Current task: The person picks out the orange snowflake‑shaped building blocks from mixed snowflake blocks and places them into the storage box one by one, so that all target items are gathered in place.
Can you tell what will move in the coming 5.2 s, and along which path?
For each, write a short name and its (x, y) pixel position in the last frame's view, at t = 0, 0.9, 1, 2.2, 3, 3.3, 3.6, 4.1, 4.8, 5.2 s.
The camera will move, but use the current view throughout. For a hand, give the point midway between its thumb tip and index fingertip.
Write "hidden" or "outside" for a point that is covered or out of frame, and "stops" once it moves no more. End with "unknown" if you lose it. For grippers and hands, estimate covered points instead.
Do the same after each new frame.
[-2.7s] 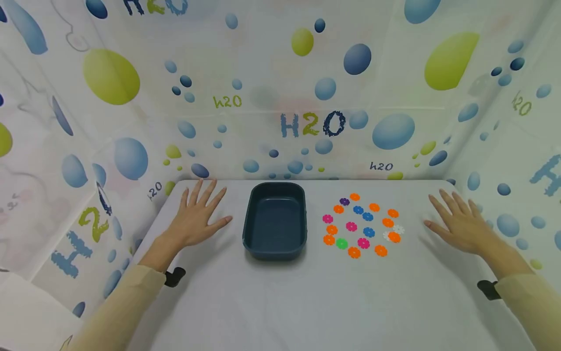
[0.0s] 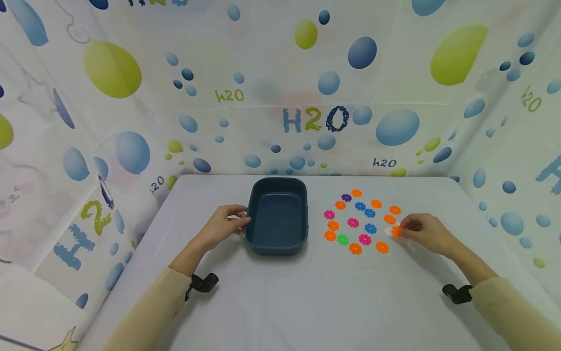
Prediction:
orange snowflake block: (397, 232) (352, 220) (348, 220) (282, 211) (261, 228) stops
right hand: (391, 231) (348, 220) (343, 220) (278, 211) (257, 226) (256, 229) (254, 230) (255, 230) (273, 218) (299, 215)

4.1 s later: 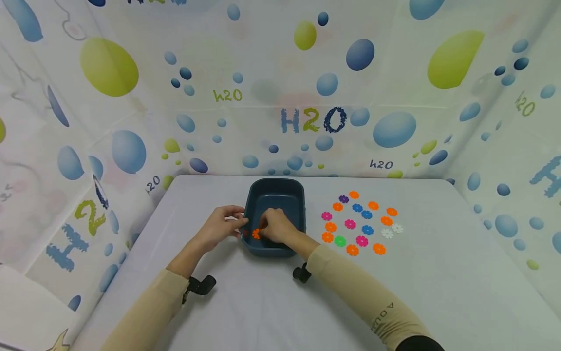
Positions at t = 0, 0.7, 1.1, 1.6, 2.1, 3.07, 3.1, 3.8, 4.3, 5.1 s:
right hand: (252, 231) (271, 219) (296, 216) (328, 212) (356, 210) (390, 208) (390, 209) (386, 211) (387, 210) (384, 205)

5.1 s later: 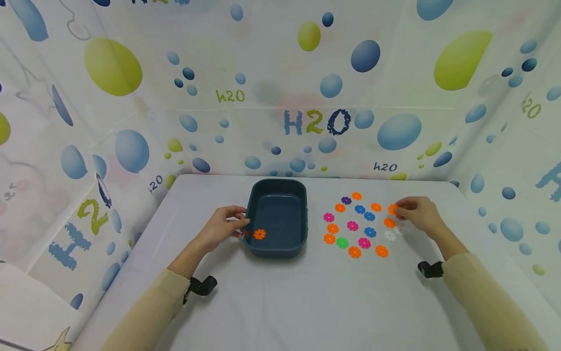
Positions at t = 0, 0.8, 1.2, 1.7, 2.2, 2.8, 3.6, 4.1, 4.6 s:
orange snowflake block: (394, 209) (359, 204) (330, 202) (298, 207) (277, 211) (262, 218) (261, 223) stops
right hand: (387, 207) (354, 201) (324, 201) (293, 206) (271, 211) (257, 216) (255, 221) (256, 219) (267, 213)

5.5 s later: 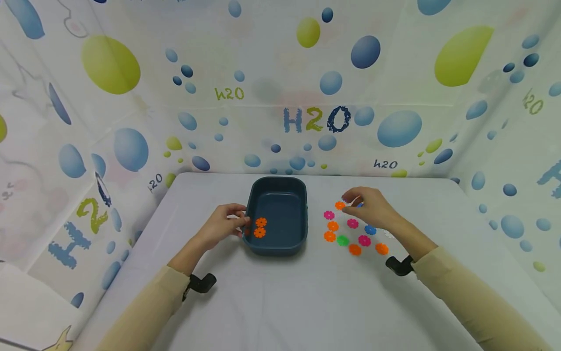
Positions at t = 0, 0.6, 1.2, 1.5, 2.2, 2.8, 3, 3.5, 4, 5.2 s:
orange snowflake block: (389, 220) (389, 220) (389, 220) (389, 220) (390, 218) (387, 213) (381, 211) (361, 207) (332, 205) (264, 209)
right hand: (336, 206) (368, 209) (381, 216) (383, 220) (385, 218) (381, 211) (375, 209) (358, 204) (328, 203) (260, 208)

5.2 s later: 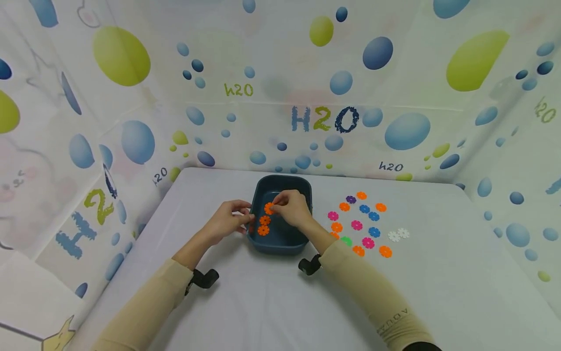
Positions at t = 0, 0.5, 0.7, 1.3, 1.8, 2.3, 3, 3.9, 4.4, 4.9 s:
right hand: (265, 206) (265, 207) (266, 208) (264, 209) (260, 211) (261, 212) (261, 214) (280, 207) (312, 201) (354, 197)

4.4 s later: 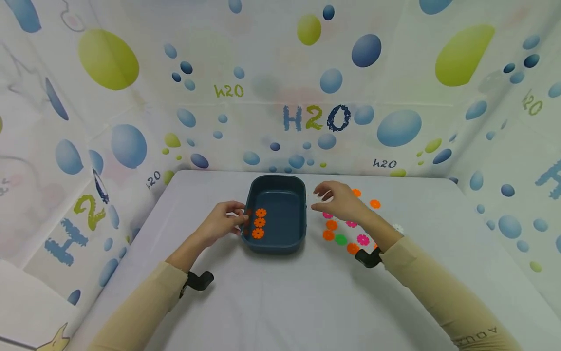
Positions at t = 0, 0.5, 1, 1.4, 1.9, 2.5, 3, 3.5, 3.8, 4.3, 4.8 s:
orange snowflake block: (375, 204) (375, 204) (375, 204) (375, 204) (375, 204) (376, 203) (369, 195) (345, 193) (322, 189) (288, 187) (269, 186)
right hand: (306, 200) (347, 195) (371, 200) (372, 203) (370, 204) (371, 201) (365, 194) (341, 191) (319, 188) (285, 186) (265, 185)

